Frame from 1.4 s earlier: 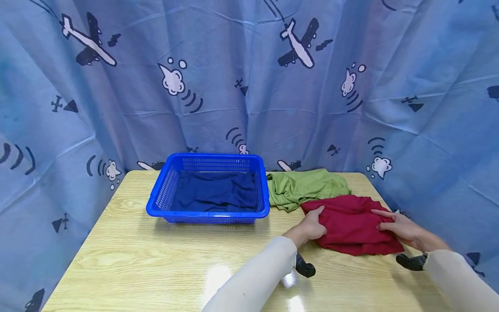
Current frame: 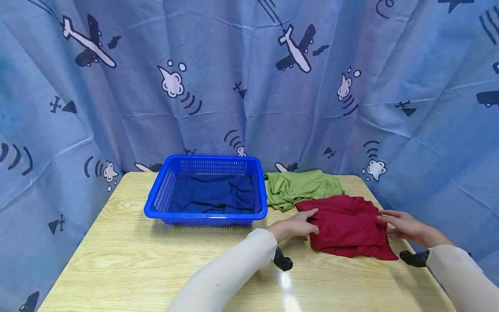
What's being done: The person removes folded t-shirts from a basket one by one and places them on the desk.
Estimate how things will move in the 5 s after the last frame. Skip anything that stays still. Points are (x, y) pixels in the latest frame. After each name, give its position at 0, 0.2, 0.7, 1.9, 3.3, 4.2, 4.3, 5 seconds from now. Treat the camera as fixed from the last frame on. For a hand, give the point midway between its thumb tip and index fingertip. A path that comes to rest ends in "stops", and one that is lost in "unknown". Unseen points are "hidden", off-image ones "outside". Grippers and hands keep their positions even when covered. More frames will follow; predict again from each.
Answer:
left hand: (327, 220) (322, 218) (310, 216) (268, 194) (203, 180) stops
right hand: (386, 214) (386, 211) (371, 199) (318, 188) (243, 178) (245, 179) (245, 180) (241, 186)

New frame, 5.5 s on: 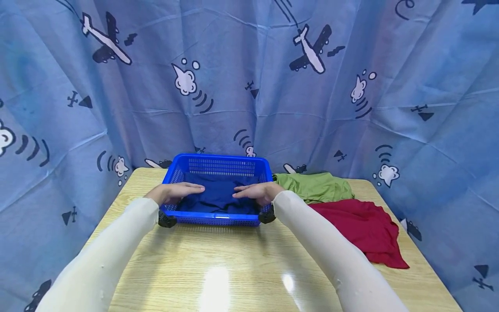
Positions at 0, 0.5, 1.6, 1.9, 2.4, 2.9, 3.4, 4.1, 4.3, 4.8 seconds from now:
folded navy blue t-shirt: (219, 194) (220, 194) (219, 189) (219, 187) (223, 179) (231, 177) (245, 179) (270, 185) (279, 186) (299, 193)
left hand: (213, 189) (214, 191) (207, 181) (206, 177) (207, 173) (213, 170) (224, 173) (246, 179) (253, 182) (272, 190)
right hand: (242, 193) (242, 191) (247, 180) (250, 176) (257, 171) (267, 169) (281, 171) (307, 177) (315, 180) (335, 187)

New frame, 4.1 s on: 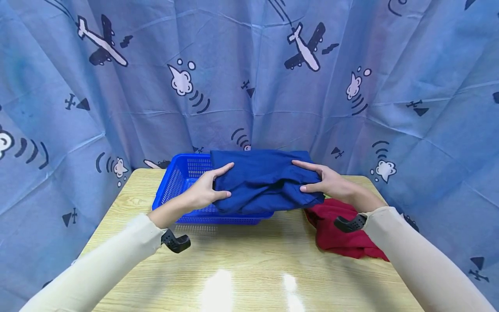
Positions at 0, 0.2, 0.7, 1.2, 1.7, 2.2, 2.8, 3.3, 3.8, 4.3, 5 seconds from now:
folded navy blue t-shirt: (265, 182) (274, 184) (294, 190) (313, 201) (328, 213) (332, 227) (317, 240) (304, 249) stops
left hand: (242, 177) (250, 180) (268, 188) (287, 197) (301, 209) (302, 226) (285, 239) (273, 250) stops
right hand: (303, 174) (311, 177) (331, 184) (350, 193) (365, 205) (366, 219) (350, 230) (339, 242) (340, 247) (342, 247) unknown

